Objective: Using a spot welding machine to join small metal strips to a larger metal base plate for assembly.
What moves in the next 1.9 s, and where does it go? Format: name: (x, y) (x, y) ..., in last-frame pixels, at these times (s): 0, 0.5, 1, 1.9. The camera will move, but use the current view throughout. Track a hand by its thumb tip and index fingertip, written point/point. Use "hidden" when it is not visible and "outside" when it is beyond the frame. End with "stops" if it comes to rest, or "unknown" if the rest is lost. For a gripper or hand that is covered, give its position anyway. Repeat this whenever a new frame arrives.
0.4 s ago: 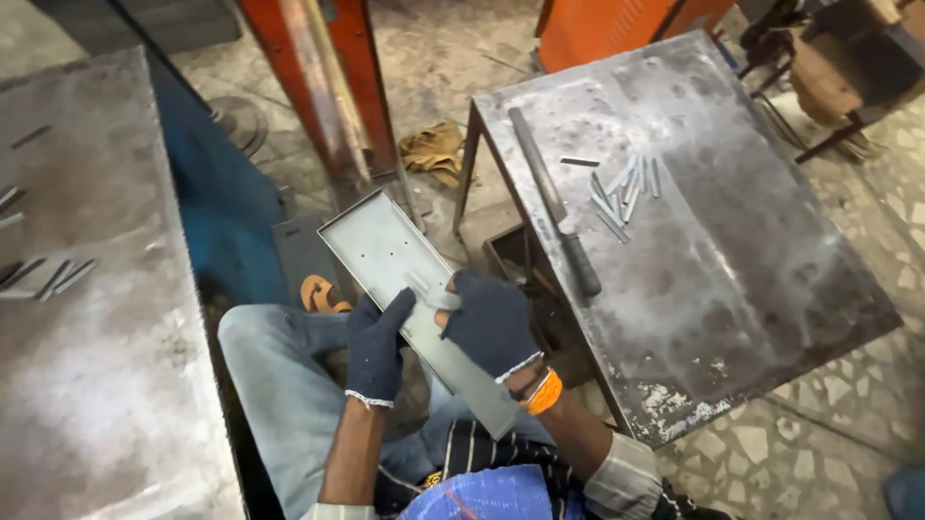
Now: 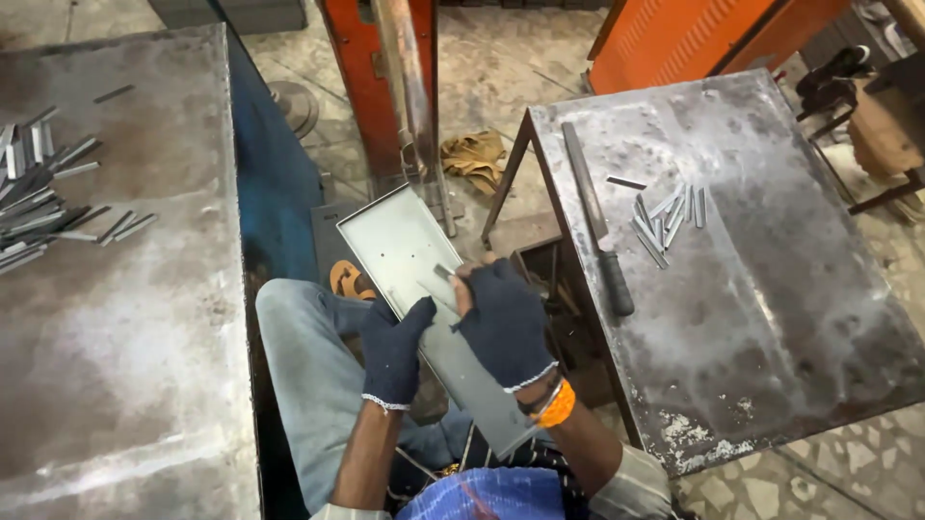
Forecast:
long grey metal base plate: (438, 315) (429, 313) (412, 277) (410, 253)
small metal strip: (445, 274) (460, 273) (447, 229) (444, 194)
left hand: (425, 303)/(425, 292) (420, 304)/(417, 289) (418, 281)/(397, 259) (403, 234)/(394, 206)
right hand: (454, 283)/(459, 278) (469, 287)/(489, 256) (450, 262)/(452, 226) (435, 226)/(454, 225)

